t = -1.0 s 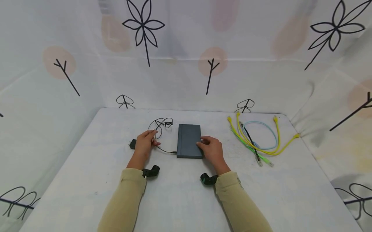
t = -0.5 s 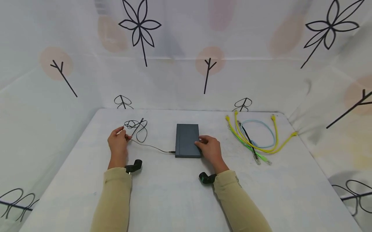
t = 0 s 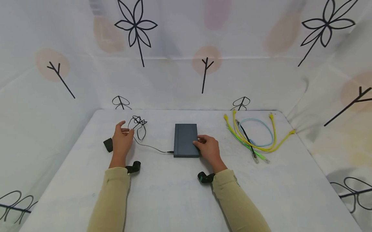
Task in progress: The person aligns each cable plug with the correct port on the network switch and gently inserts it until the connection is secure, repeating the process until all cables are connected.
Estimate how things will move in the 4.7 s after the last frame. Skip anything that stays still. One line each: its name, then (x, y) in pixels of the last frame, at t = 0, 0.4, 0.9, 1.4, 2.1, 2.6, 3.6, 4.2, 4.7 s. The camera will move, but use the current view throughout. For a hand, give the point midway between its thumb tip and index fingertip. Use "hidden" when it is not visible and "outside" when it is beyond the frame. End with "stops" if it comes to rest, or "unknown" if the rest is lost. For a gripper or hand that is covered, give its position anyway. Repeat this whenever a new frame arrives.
dark gray network switch: (186, 140) (186, 140) (186, 141) (186, 140) (183, 140) (180, 140) (179, 140) (177, 140) (175, 140)
black power adapter with cord: (136, 126) (149, 127) stops
left hand: (132, 125) (149, 121) (181, 135) (191, 144) (196, 151) (195, 150) unknown
right hand: (201, 139) (201, 139) (200, 139) (200, 139) (198, 139) (196, 141) (194, 143) (208, 135) (236, 128)

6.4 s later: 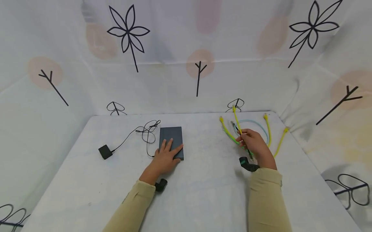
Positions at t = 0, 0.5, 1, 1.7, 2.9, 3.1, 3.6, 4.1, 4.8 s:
yellow ethernet cable: (274, 155) (271, 155) (273, 161) (269, 162) (254, 163) (251, 163) (247, 164) (244, 165) (243, 165)
right hand: (246, 133) (243, 127) (247, 119) (239, 121) (213, 136) (211, 139) (206, 143) (202, 147) (199, 150)

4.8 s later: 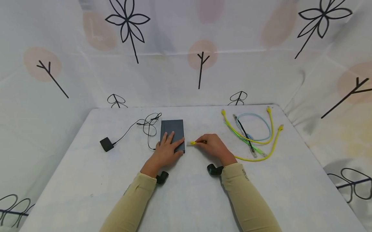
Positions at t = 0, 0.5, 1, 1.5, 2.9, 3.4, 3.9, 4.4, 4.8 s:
yellow ethernet cable: (245, 159) (244, 159) (244, 159) (243, 159) (241, 158) (241, 159) (241, 160) (233, 158) (233, 158)
right hand: (200, 144) (199, 145) (198, 146) (198, 146) (195, 146) (194, 146) (195, 147) (202, 144) (208, 138)

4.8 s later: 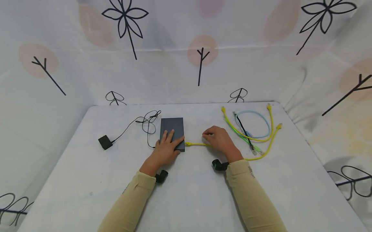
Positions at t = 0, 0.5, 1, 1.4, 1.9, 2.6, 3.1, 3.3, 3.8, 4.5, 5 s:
yellow ethernet cable: (254, 140) (254, 140) (254, 140) (254, 141) (254, 144) (254, 144) (252, 143) (251, 143) (248, 142) (244, 141) (242, 141)
right hand: (208, 136) (220, 126) (229, 124) (236, 124) (238, 126) (232, 120) (230, 122) (226, 122) (221, 125) (212, 134) (210, 136)

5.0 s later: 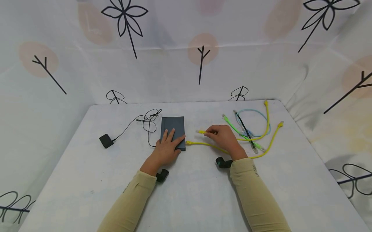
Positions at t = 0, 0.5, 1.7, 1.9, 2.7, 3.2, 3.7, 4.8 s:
right hand: (210, 135) (207, 137) (201, 141) stops

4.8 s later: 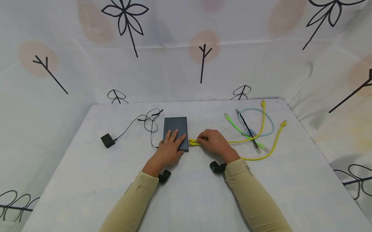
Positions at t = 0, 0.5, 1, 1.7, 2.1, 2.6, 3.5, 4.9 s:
yellow ethernet cable: (238, 142) (246, 142) stops
green ethernet cable: (245, 135) (245, 135) (245, 135) (245, 135) (248, 137) (248, 138) (243, 136) (229, 124)
right hand: (202, 141) (209, 137) (217, 131) (230, 123) (234, 123) (234, 124) (225, 127) (225, 116)

